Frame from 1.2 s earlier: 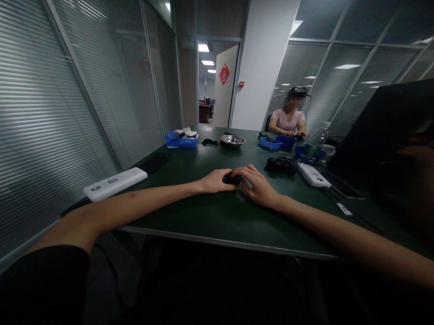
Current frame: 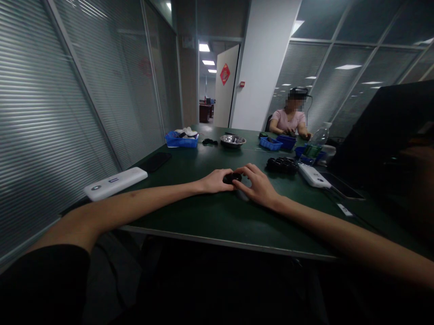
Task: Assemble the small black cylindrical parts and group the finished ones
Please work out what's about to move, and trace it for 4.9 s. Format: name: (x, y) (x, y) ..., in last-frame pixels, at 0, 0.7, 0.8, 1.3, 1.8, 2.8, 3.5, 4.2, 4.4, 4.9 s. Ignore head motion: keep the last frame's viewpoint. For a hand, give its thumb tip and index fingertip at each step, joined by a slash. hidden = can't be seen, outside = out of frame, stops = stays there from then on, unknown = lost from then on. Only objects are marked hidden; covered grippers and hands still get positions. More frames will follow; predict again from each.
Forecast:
right hand: (236, 182)/(235, 175) (239, 183)/(231, 176) (240, 184)/(231, 177) (244, 182)/(233, 178) (245, 182)/(234, 178) (237, 183)/(236, 175) (240, 184)/(232, 176) (244, 182)/(232, 176) (245, 181)/(232, 175) (241, 180)/(235, 174)

